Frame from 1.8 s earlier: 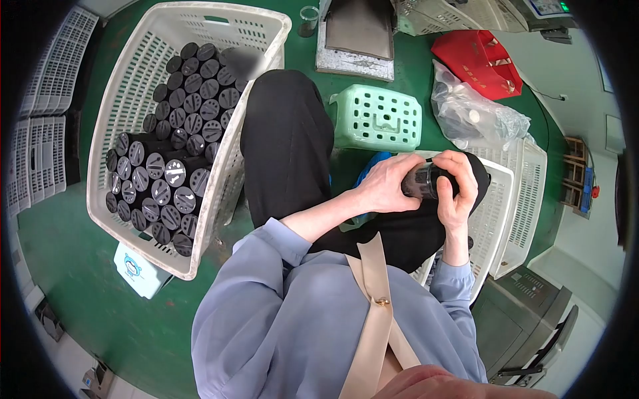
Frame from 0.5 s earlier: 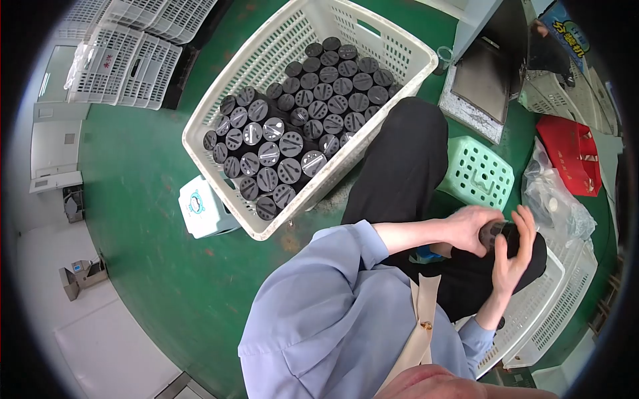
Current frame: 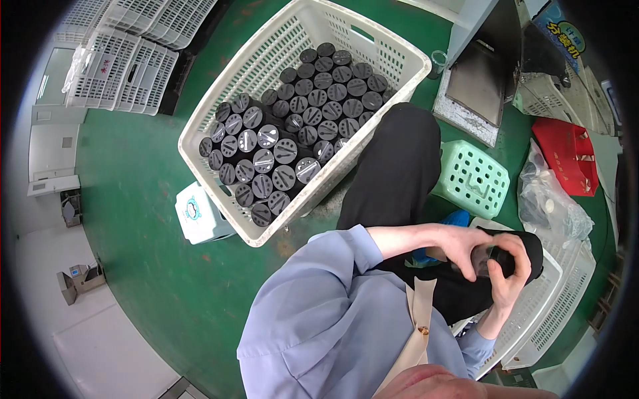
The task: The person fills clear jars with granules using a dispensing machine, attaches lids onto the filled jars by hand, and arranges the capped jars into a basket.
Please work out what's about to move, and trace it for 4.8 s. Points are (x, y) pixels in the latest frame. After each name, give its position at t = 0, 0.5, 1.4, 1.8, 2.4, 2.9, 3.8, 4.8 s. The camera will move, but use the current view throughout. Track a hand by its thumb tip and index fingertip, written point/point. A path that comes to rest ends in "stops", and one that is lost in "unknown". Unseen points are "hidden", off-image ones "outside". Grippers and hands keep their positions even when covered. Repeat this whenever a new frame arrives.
clear jar with dark granules: (481, 259) (490, 253) (475, 278) (475, 275) (358, 99) (318, 143) (313, 147) hidden
black round lid: (501, 261) (511, 254) (498, 280) (498, 280) (343, 69) (320, 132) (312, 140) hidden
left hand: (470, 275)/(493, 256) (481, 269)/(492, 245) (462, 298)/(468, 284) (470, 292)/(490, 265) (375, 96)/(346, 53) (319, 145)/(324, 120) (317, 155)/(324, 132) (491, 161)/(499, 156)
right hand: (491, 259)/(503, 241) (507, 238)/(511, 234) (489, 274)/(495, 264) (497, 264)/(506, 262) (550, 255)/(559, 239) (551, 281)/(559, 273) (493, 299)/(499, 296) (478, 295)/(486, 304)

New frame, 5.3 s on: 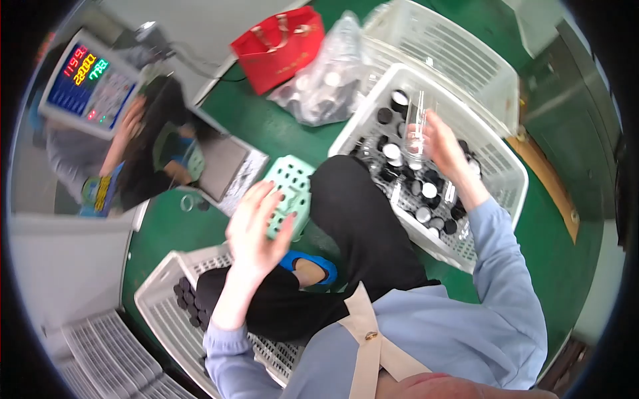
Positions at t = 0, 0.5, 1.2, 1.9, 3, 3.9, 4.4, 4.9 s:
clear cylindrical jar: (416, 128) (244, 212) (219, 178) (216, 176) (216, 174) (220, 178) (258, 192) (266, 195)
left hand: (285, 215)/(278, 192) (263, 213)/(231, 186) (226, 170)/(202, 170) (223, 171)/(195, 171) (223, 171)/(197, 172) (228, 174)/(204, 174) (270, 191)/(246, 181) (282, 192)/(257, 187)
right hand: (427, 112)/(413, 115) (249, 144)/(255, 140) (134, 52)/(158, 12) (222, 168)/(209, 151) (234, 168)/(221, 154) (291, 124)/(276, 117) (415, 154)/(409, 147) (412, 177)/(409, 171)

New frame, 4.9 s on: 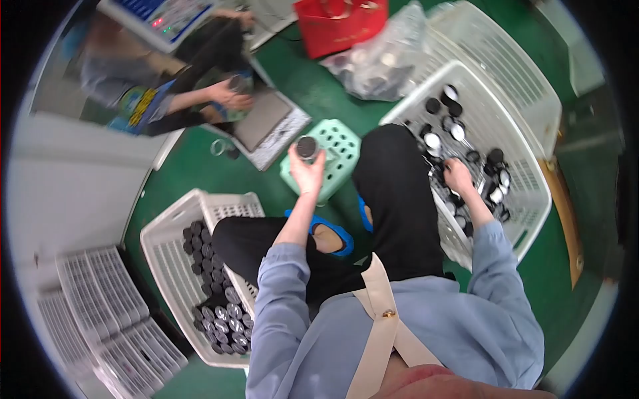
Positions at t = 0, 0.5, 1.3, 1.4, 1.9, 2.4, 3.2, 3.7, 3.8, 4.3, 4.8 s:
clear cylindrical jar: (307, 152) (307, 156) (329, 191) (331, 192) (335, 191) (334, 198) (338, 209) (345, 217) (341, 206) stops
black round lid: hidden (443, 158) (443, 143) (434, 150) (376, 177) (326, 195) (332, 208) (334, 222) (337, 207) (335, 198) (323, 207)
left hand: (323, 152)/(300, 141) (326, 157)/(308, 147) (343, 190)/(319, 177) (344, 192)/(317, 178) (347, 201)/(319, 182) (350, 207)/(321, 182) (354, 212)/(330, 185) (357, 227)/(347, 207) (355, 211)/(334, 191) (356, 207)/(332, 182) (356, 216)/(342, 184)
right hand: (448, 170)/(446, 164) (442, 161)/(446, 155) (446, 150)/(446, 139) (434, 155)/(430, 139) (373, 191)/(360, 156) (335, 213)/(303, 187) (323, 206)/(316, 194) (326, 220)/(316, 217) (329, 205)/(322, 198) (323, 198)/(318, 185) (317, 209)/(305, 195)

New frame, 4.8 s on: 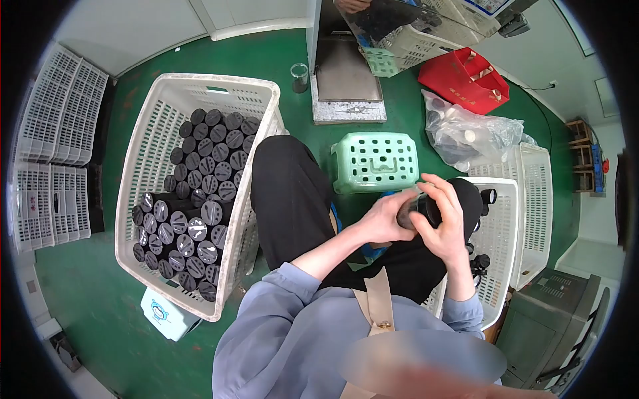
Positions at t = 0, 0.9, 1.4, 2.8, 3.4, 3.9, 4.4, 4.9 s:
clear cylindrical jar: (410, 214) (414, 233) (415, 220) (415, 243) (415, 243) (412, 248) (330, 178) (185, 174)
black round lid: (429, 209) (433, 225) (433, 212) (436, 234) (436, 232) (433, 239) (332, 142) (179, 164)
left hand: (414, 231)/(421, 199) (412, 255)/(426, 233) (419, 239)/(425, 208) (412, 269)/(423, 247) (416, 266)/(420, 246) (421, 266)/(419, 244) (361, 207)/(346, 143) (194, 170)/(171, 157)
right hand: (418, 206)/(425, 190) (418, 227)/(421, 210) (416, 211)/(424, 191) (422, 229)/(423, 217) (419, 236)/(422, 223) (417, 234)/(419, 229) (475, 175)/(479, 156) (470, 180)/(468, 175)

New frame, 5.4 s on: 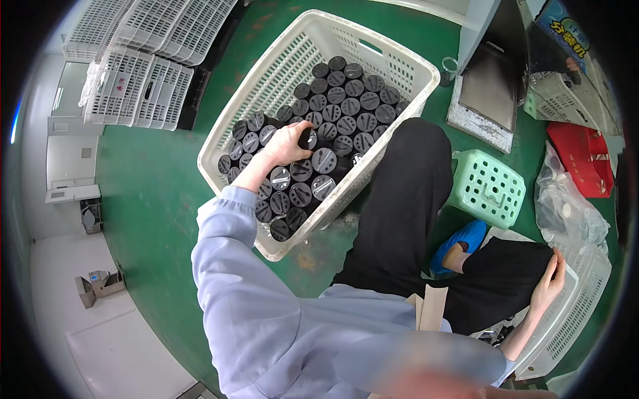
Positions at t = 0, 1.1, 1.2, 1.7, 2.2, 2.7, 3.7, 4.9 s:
clear cylindrical jar: hidden hidden hidden hidden (483, 297) (515, 313) (536, 224) (509, 133)
black round lid: hidden hidden hidden hidden hidden (520, 324) (558, 267) hidden
left hand: (308, 153)/(311, 126) (319, 118)/(319, 101) (344, 110)/(343, 96) (460, 146)/(467, 140) (470, 168)/(477, 162) (484, 171)/(490, 167) (518, 232)/(542, 207) (520, 141)/(510, 111)
right hand: (556, 257)/(556, 249) (499, 293)/(502, 298) (501, 282)/(506, 288) (498, 272)/(503, 275) (477, 299)/(485, 291) (516, 317)/(527, 319) (545, 262)/(570, 246) unknown

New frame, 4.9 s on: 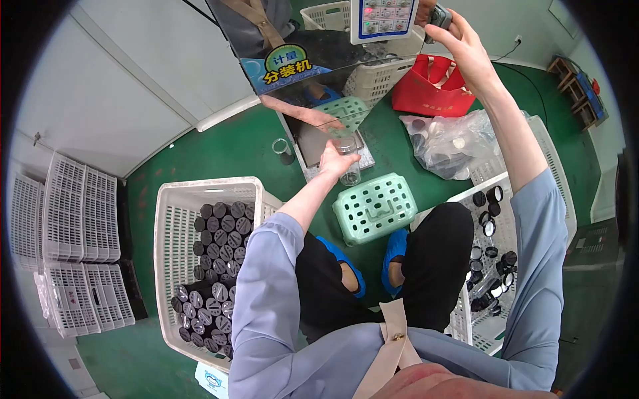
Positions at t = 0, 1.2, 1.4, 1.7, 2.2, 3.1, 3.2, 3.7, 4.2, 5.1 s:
clear cylindrical jar: (347, 160) (347, 153) (347, 154) (347, 154) (345, 151) (345, 148) (345, 148) (344, 148) (343, 150) (378, 199)
left hand: (358, 157)/(336, 142) (359, 153)/(336, 140) (359, 154)/(335, 140) (359, 154)/(336, 139) (357, 158)/(331, 138) (356, 151)/(328, 131) (357, 150)/(329, 131) (356, 150)/(327, 134) (356, 153)/(327, 136) (391, 207)/(376, 184)
right hand: (428, 26)/(440, 10) (398, 174)/(399, 155) (392, 182)/(392, 162) (388, 188)/(386, 164) (365, 150)/(356, 132) (353, 150)/(352, 134) (355, 148)/(354, 133) (368, 153)/(368, 139) (403, 154)/(398, 136) (460, 244)/(464, 241)

